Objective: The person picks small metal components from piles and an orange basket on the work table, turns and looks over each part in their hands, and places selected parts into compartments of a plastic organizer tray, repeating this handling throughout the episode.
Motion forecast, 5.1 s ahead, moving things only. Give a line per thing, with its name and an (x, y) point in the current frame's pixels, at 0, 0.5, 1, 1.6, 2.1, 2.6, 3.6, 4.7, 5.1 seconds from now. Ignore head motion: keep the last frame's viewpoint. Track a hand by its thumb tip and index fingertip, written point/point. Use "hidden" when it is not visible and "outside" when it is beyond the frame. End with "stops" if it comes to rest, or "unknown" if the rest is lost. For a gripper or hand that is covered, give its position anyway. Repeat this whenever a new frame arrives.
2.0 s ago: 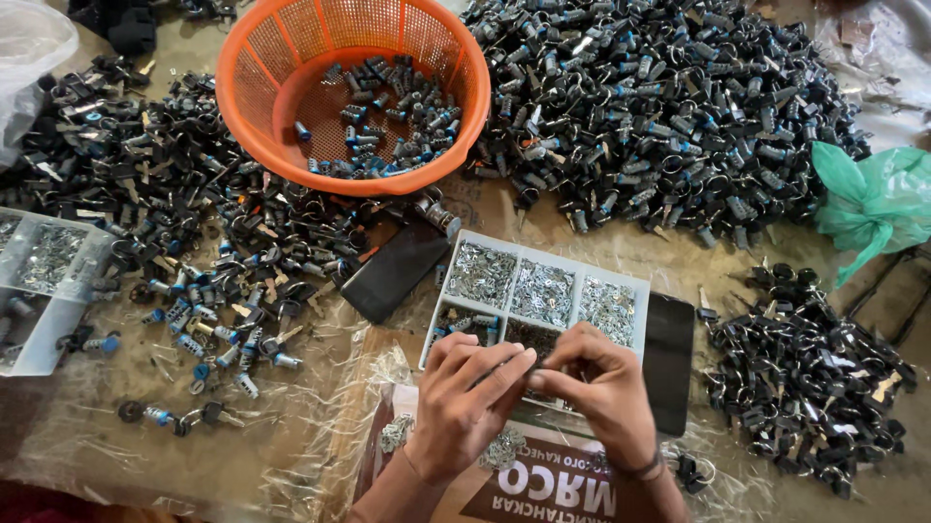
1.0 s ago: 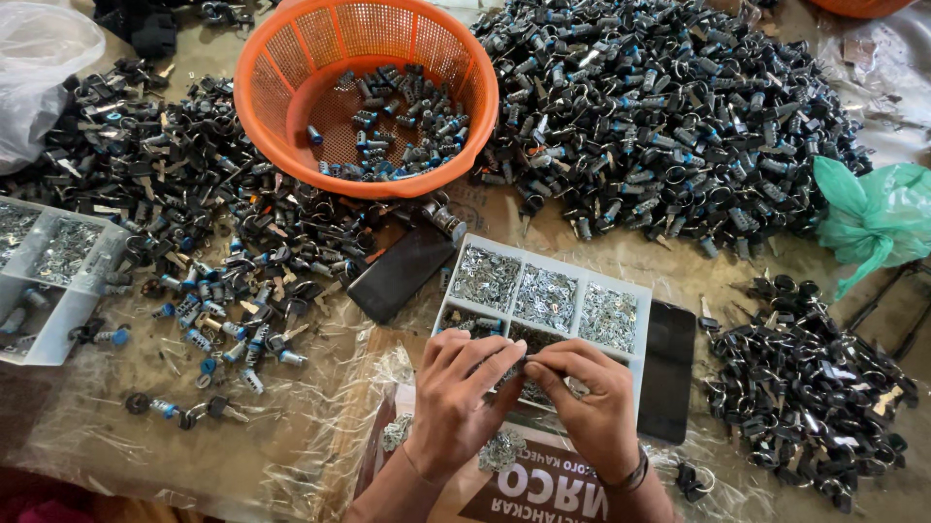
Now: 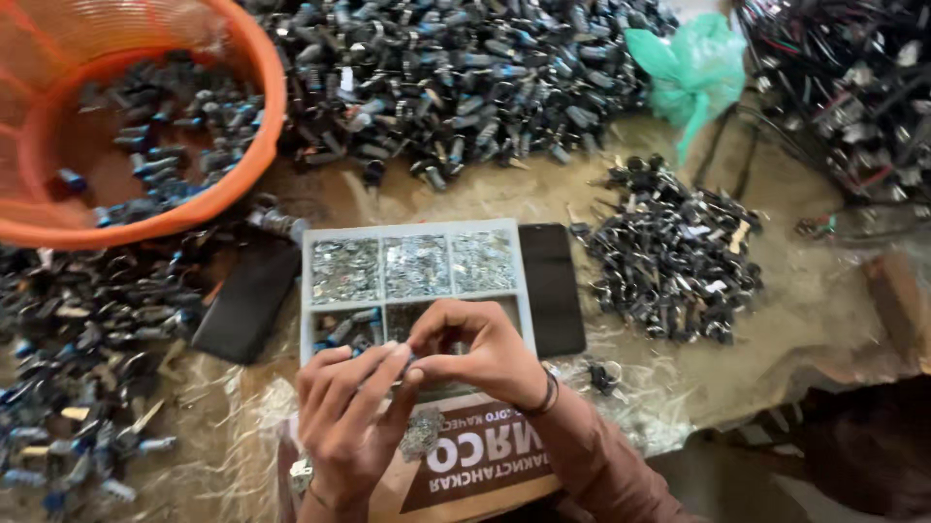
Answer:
small metal lock cylinder with blue cap: (404, 356) (414, 268) (237, 349) (454, 381) (508, 352) (518, 353) (427, 325) (503, 330) (508, 335)
left hand: (412, 365)/(398, 348) (433, 287)/(398, 250) (284, 355)/(202, 338) (463, 403)/(441, 361) (516, 375)/(499, 331) (517, 369)/(510, 325) (438, 345)/(417, 304) (508, 350)/(494, 310) (512, 351)/(498, 312)
right hand: (415, 369)/(417, 349) (491, 300)/(488, 267) (390, 392)/(380, 330) (488, 399)/(487, 386) (547, 355)/(554, 334) (524, 356)/(530, 342) (454, 326)/(459, 272) (521, 336)/(527, 313) (518, 342)/(525, 319)

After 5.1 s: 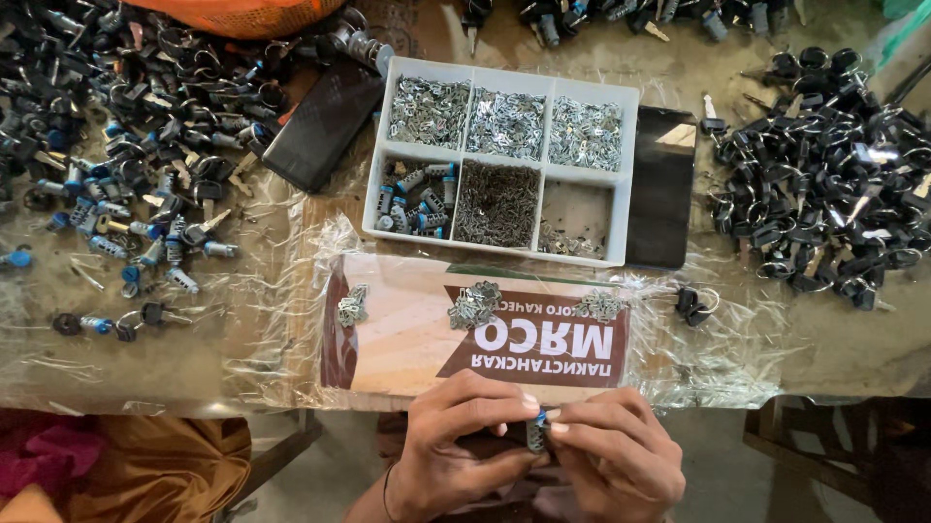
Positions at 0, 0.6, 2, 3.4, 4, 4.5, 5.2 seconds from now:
small metal lock cylinder with blue cap: (537, 431) (526, 426) (517, 388) (522, 308) (531, 330) (529, 341) (525, 367)
left hand: (536, 454)/(530, 409) (528, 448)/(521, 403) (522, 401)/(503, 367) (486, 364)/(462, 342) (484, 375)/(465, 360) (482, 397)/(462, 382) (499, 407)/(494, 377)
right hand: (549, 434)/(562, 419) (538, 431)/(554, 424) (532, 406)/(530, 381) (517, 315)/(527, 308) (533, 340)/(536, 328) (536, 356)/(532, 346) (533, 373)/(536, 361)

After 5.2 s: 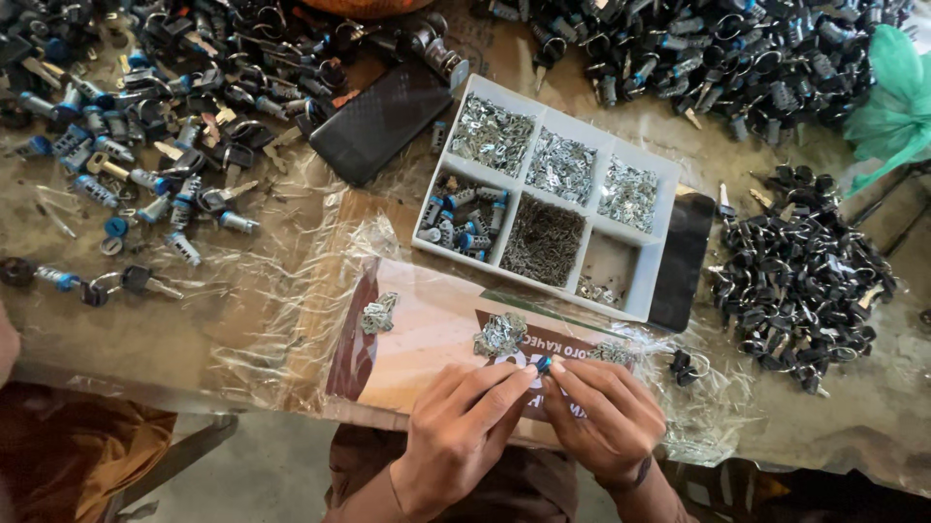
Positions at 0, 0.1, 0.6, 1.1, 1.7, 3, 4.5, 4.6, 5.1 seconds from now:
small metal lock cylinder with blue cap: (544, 366) (546, 367) (542, 381) (541, 397) (544, 400) (559, 412) hidden hidden (511, 369)
left hand: (519, 398)/(530, 369) (523, 395)/(532, 366) (524, 404)/(533, 370) (518, 421)/(534, 384) (518, 427)/(537, 390) (512, 444)/(523, 423) (541, 519)/(549, 490) (541, 513)/(550, 486) (518, 393)/(507, 341)
right hand: (549, 372)/(558, 362) (549, 375)/(558, 362) (544, 392)/(550, 373) (548, 408)/(547, 389) (549, 413)/(549, 392) (562, 423)/(570, 415) (556, 484)/(557, 469) (546, 480)/(549, 466) (556, 308)/(563, 289)

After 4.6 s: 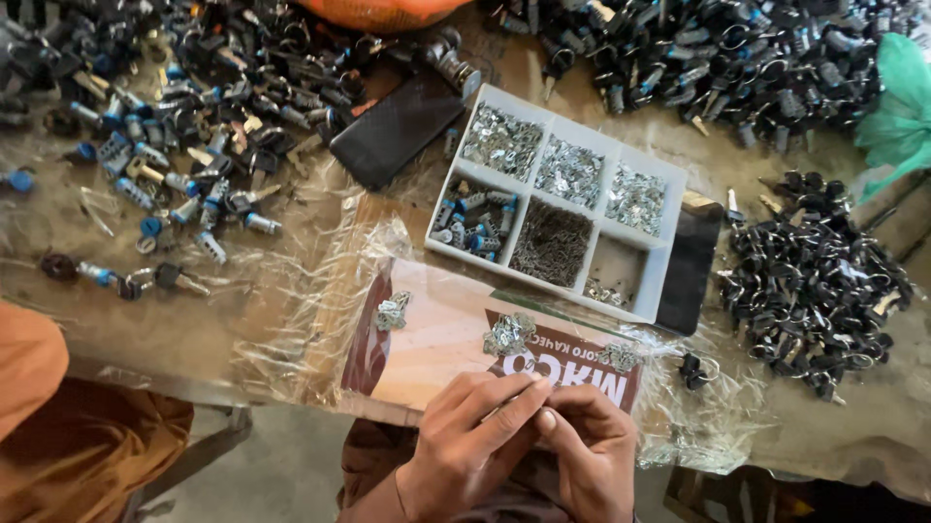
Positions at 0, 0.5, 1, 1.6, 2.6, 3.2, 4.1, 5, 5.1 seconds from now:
small metal lock cylinder with blue cap: hidden (506, 278) (521, 259) (531, 267) (514, 273) (508, 263) (479, 334) (533, 387) (535, 392)
left hand: (535, 422)/(542, 383) (512, 304)/(501, 248) (523, 282)/(520, 230) (526, 285)/(520, 238) (509, 287)/(515, 240) (516, 284)/(500, 234) (481, 367)/(467, 312) (533, 418)/(532, 359) (534, 423)/(537, 363)
right hand: (545, 415)/(547, 403) (551, 232)/(559, 214) (558, 233)/(566, 220) (542, 270)/(544, 264) (523, 282)/(523, 270) (548, 227)/(559, 207) (506, 411)/(523, 362) (545, 400)/(572, 391) (546, 394)/(568, 385)

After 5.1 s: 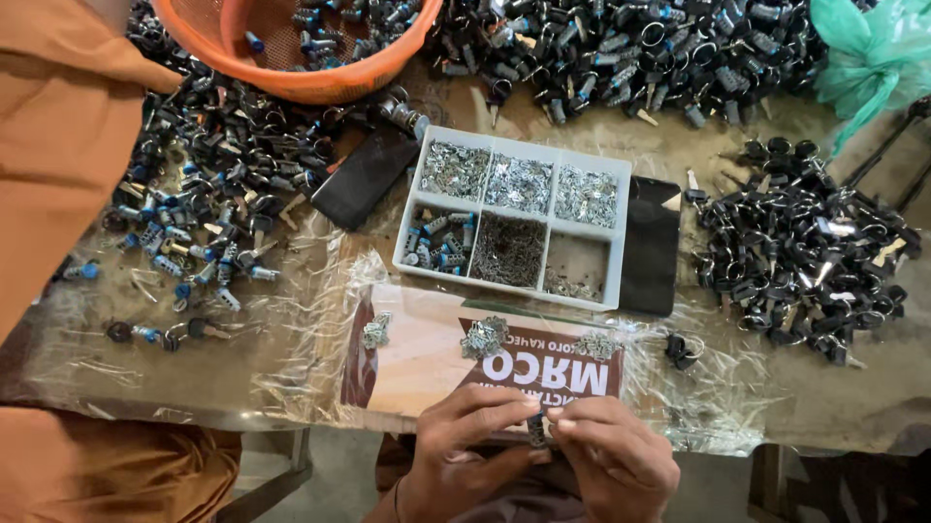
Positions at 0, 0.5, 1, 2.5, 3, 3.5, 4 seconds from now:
small metal lock cylinder with blue cap: (537, 429) (539, 423) (539, 454) (520, 446) (526, 441) (516, 451) (513, 450)
left hand: (541, 456)/(532, 404) (537, 453)/(533, 404) (546, 477)/(545, 430) (524, 470)/(519, 421) (524, 464)/(521, 413) (519, 473)/(514, 422) (512, 464)/(513, 419)
right hand: (549, 429)/(564, 419) (549, 427)/(552, 410) (551, 455)/(555, 439) (534, 449)/(537, 430) (567, 436)/(544, 427) (522, 458)/(534, 436) (518, 457)/(532, 442)

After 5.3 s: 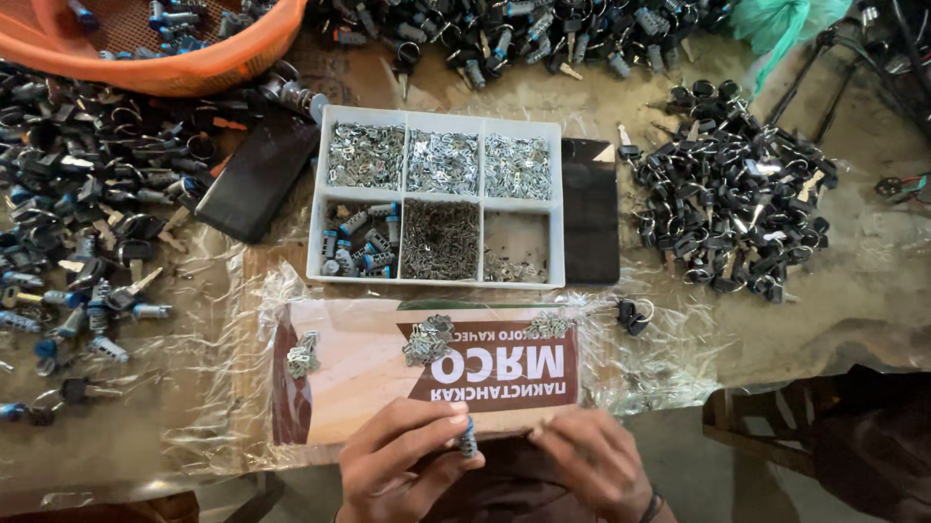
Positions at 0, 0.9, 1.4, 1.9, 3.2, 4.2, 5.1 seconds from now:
small metal lock cylinder with blue cap: (467, 437) (503, 458) (501, 457) (494, 447) (510, 457) (504, 444) (505, 446)
left hand: (479, 458)/(459, 420) (500, 472)/(494, 434) (507, 481)/(492, 433) (503, 472)/(488, 424) (504, 479)/(498, 435) (505, 469)/(492, 419) (497, 467)/(492, 420)
right hand: (535, 442)/(540, 425) (525, 466)/(522, 445) (527, 407)/(539, 382) (520, 441)/(526, 409) (529, 462)/(528, 439) (529, 466)/(530, 456) (516, 463)/(527, 451)

